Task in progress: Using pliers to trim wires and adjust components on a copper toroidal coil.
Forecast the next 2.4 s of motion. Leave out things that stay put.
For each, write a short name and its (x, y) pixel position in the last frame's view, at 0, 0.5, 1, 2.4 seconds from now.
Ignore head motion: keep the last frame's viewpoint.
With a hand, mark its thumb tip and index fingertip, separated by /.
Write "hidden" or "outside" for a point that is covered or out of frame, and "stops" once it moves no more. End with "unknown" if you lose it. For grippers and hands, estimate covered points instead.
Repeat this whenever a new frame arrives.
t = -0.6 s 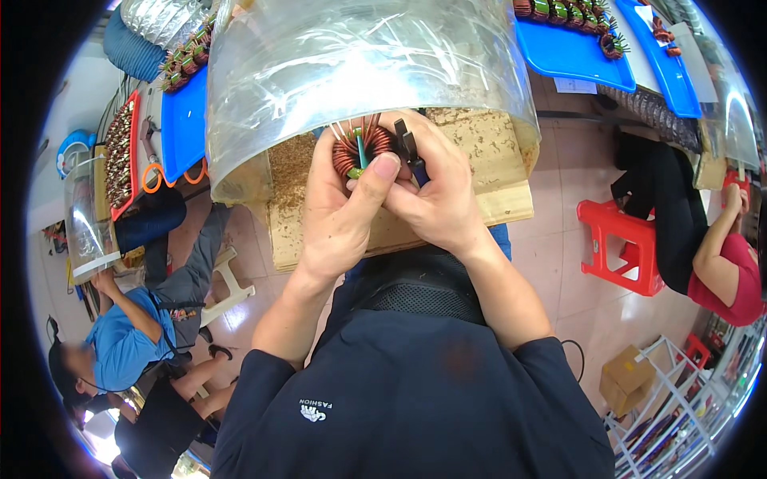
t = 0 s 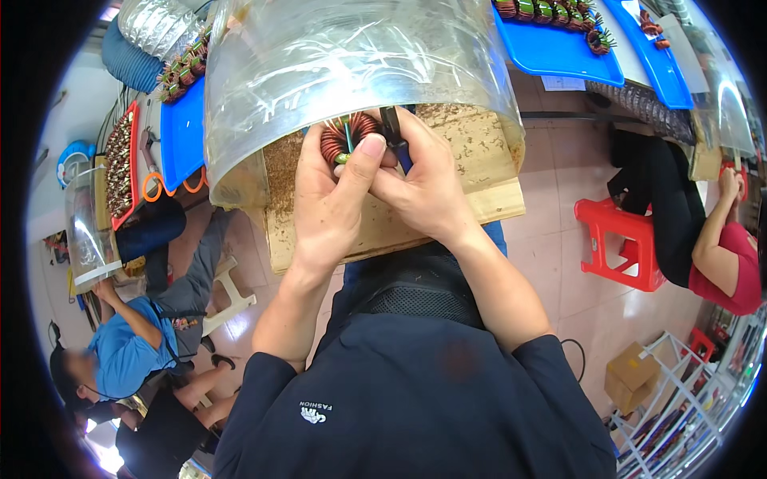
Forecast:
copper-wound toroidal coil: (350, 140) (348, 139) (348, 138) (352, 175)
blue-handled pliers: (395, 135) (392, 133) (393, 135) (397, 169)
left hand: (375, 138)/(365, 114) (367, 135)/(365, 110) (368, 142)/(364, 116) (377, 185)/(360, 146)
right hand: (359, 164)/(365, 114) (360, 160)/(364, 113) (360, 165)/(363, 114) (365, 195)/(362, 142)

